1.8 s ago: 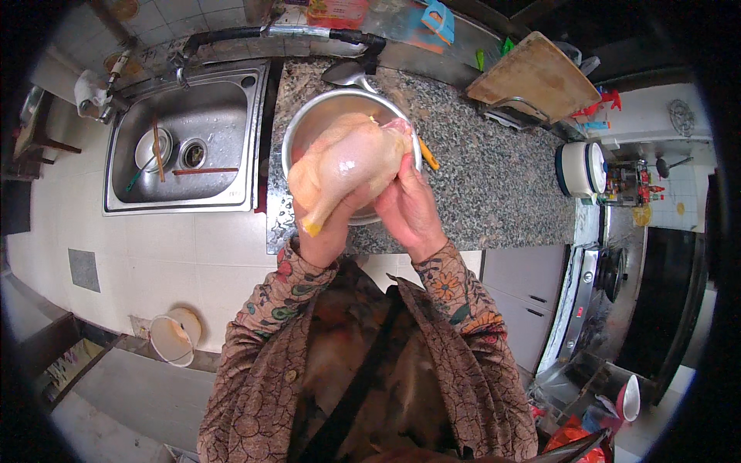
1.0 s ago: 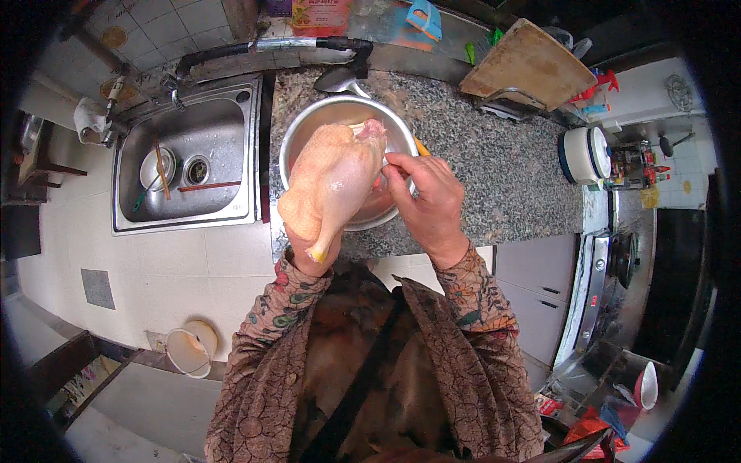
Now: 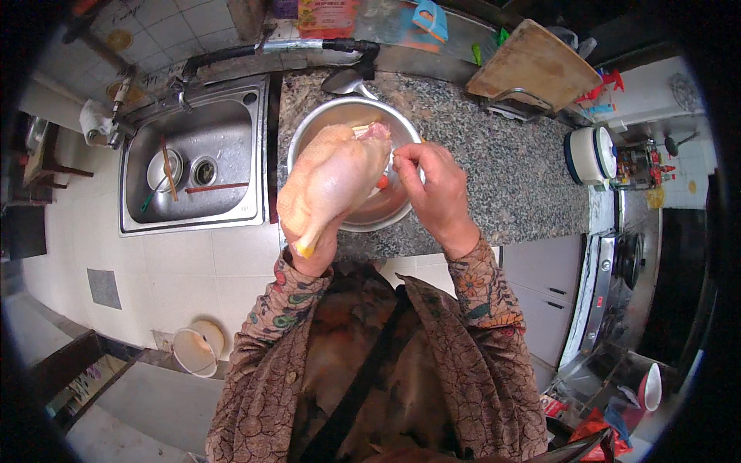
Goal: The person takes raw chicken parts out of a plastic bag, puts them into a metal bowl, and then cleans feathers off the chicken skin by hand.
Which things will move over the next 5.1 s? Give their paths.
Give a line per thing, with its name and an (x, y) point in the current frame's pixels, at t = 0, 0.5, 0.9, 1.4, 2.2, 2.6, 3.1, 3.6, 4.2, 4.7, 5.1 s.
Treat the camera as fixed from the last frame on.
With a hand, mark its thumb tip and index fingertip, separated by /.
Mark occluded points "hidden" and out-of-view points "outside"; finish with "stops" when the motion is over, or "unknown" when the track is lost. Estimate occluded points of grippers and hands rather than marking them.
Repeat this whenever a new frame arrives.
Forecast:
left hand: (353, 197)/(329, 159) (353, 203)/(323, 166) (351, 205)/(321, 166) (353, 207)/(324, 166) (338, 203)/(315, 165) (342, 202)/(316, 161) (338, 203)/(316, 163) (339, 200)/(321, 166) (337, 194)/(321, 164) (338, 186)/(324, 155) (349, 188)/(327, 157)
right hand: (400, 162)/(404, 154) (389, 170)/(394, 165) (402, 166)/(406, 163) (392, 171)/(399, 170) (395, 171)/(400, 168) (399, 170)/(401, 169) (402, 169)/(406, 165) (400, 173)/(404, 172) (400, 173)/(404, 169) (402, 170)/(405, 167) (404, 171)/(405, 163)

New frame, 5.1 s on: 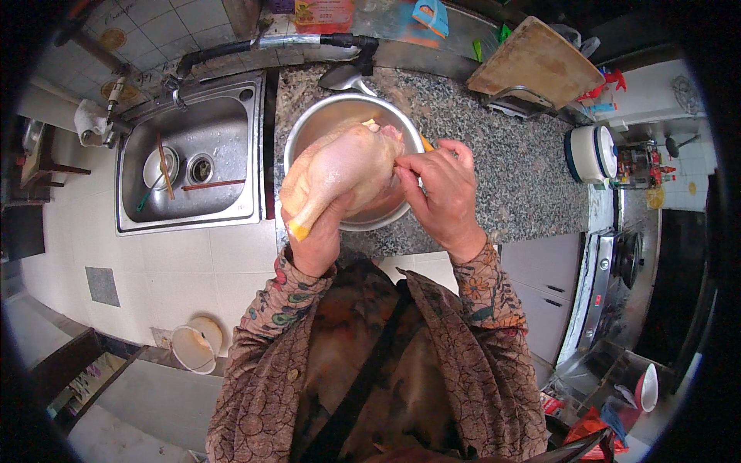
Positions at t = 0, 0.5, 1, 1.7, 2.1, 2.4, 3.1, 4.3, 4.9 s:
left hand: (347, 189)/(324, 157) (350, 197)/(324, 161) (353, 203)/(329, 167) (353, 204)/(325, 164) (353, 204)/(325, 164) (351, 204)/(326, 166) (344, 194)/(329, 163) (329, 182)/(328, 154) (328, 162)/(337, 139)
right hand: (403, 172)/(404, 164) (406, 173)/(408, 170) (411, 174)/(416, 172) (412, 174)/(418, 171) (409, 172)/(413, 171) (411, 168)/(417, 166) (417, 180)/(400, 160) (405, 186)/(405, 173) (420, 163)/(424, 163)

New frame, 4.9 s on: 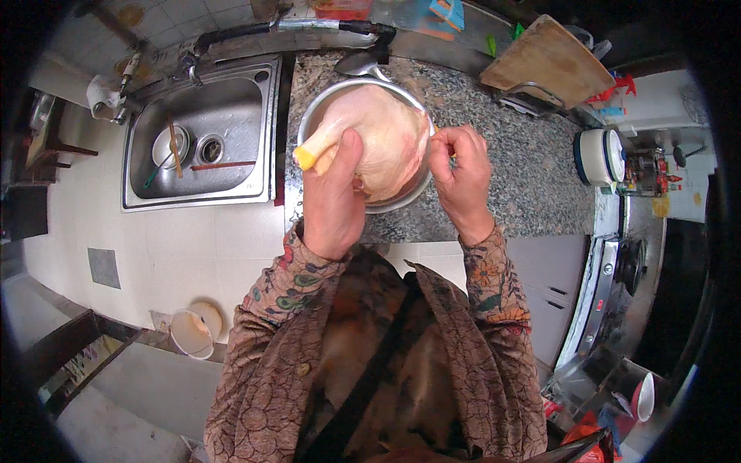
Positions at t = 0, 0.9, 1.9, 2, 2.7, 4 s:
large raw chicken leg quarter: (372, 135) (367, 125) (361, 122) (362, 123) (366, 133) (364, 135)
left hand: (346, 133)/(355, 114) (335, 124)/(359, 106) (359, 145)/(363, 123) (360, 146)/(368, 128) (375, 161)/(377, 140) (366, 160)/(373, 141)
right hand: (434, 144)/(439, 144) (411, 161)/(416, 161) (402, 168)/(406, 162) (402, 166)/(405, 159) (405, 164)/(409, 162) (398, 167)/(405, 164)

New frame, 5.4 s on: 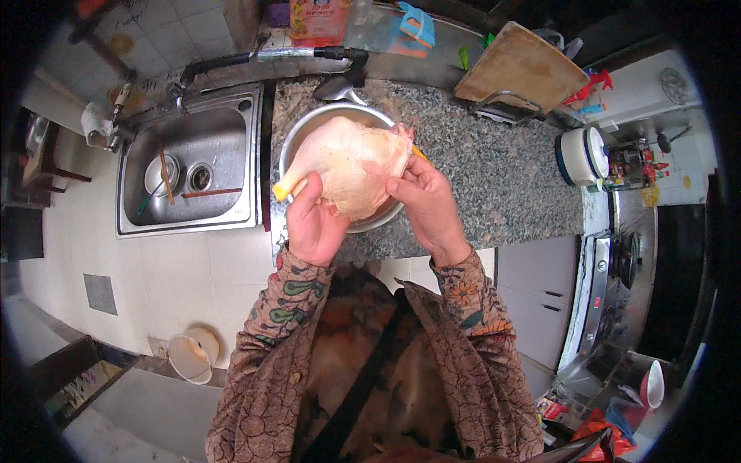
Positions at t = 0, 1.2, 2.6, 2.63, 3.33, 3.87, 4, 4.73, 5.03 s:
large raw chicken leg quarter: (350, 163) (354, 183) (362, 178) stops
left hand: (308, 173)/(334, 150) (336, 211)/(325, 165) (341, 206)/(324, 156) (340, 204)/(325, 156) (335, 202)/(323, 160) (333, 197)/(325, 160) (333, 195)/(327, 160) (330, 191)/(327, 156) (327, 190)/(325, 155)
right hand: (389, 178)/(384, 158) (421, 155)/(423, 152) (429, 156)/(437, 153) (430, 158)/(438, 154) (416, 185)/(418, 174) (415, 177)/(418, 171) (416, 175)/(419, 172) (416, 179)/(418, 175) (422, 173)/(426, 168)

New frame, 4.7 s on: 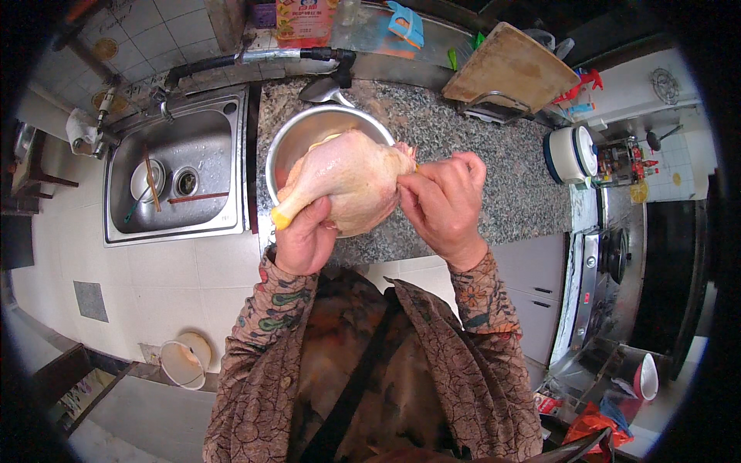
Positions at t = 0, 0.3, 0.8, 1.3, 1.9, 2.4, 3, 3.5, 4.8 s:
large raw chicken leg quarter: (350, 178) (350, 180) (347, 178) (349, 183) (346, 185) (343, 179) (344, 178) (346, 175) (353, 200)
left hand: (319, 200)/(315, 163) (316, 199)/(313, 162) (314, 196)/(310, 160) (317, 203)/(315, 162) (315, 205)/(313, 165) (307, 193)/(314, 161) (307, 190)/(319, 159) (312, 191)/(318, 156) (328, 210)/(360, 168)
right hand: (407, 186)/(410, 182) (413, 179)/(418, 175) (409, 187)/(412, 181) (414, 182)/(421, 176) (410, 189)/(414, 183) (407, 190)/(410, 184) (403, 185)/(404, 178) (402, 194)/(403, 193) (427, 174)/(427, 166)

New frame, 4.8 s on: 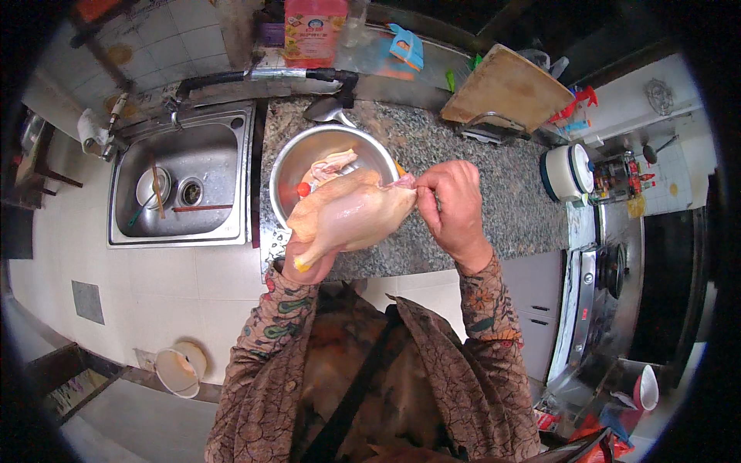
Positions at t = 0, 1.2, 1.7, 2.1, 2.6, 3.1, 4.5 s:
large raw chicken leg quarter: (351, 213) (364, 209) (365, 212) (368, 214) (370, 217) (367, 220) (373, 200)
left hand: (328, 221)/(358, 184) (362, 246)/(364, 205) (369, 251)/(371, 212) (369, 250)/(371, 214) (376, 253)/(372, 198) (378, 252)/(373, 180) (367, 238)/(367, 193)
right hand: (420, 190)/(421, 183) (415, 191)/(418, 185) (415, 199)/(414, 191) (413, 199)/(412, 188) (426, 187)/(430, 186) (417, 204)/(423, 203) (404, 140)/(406, 133)

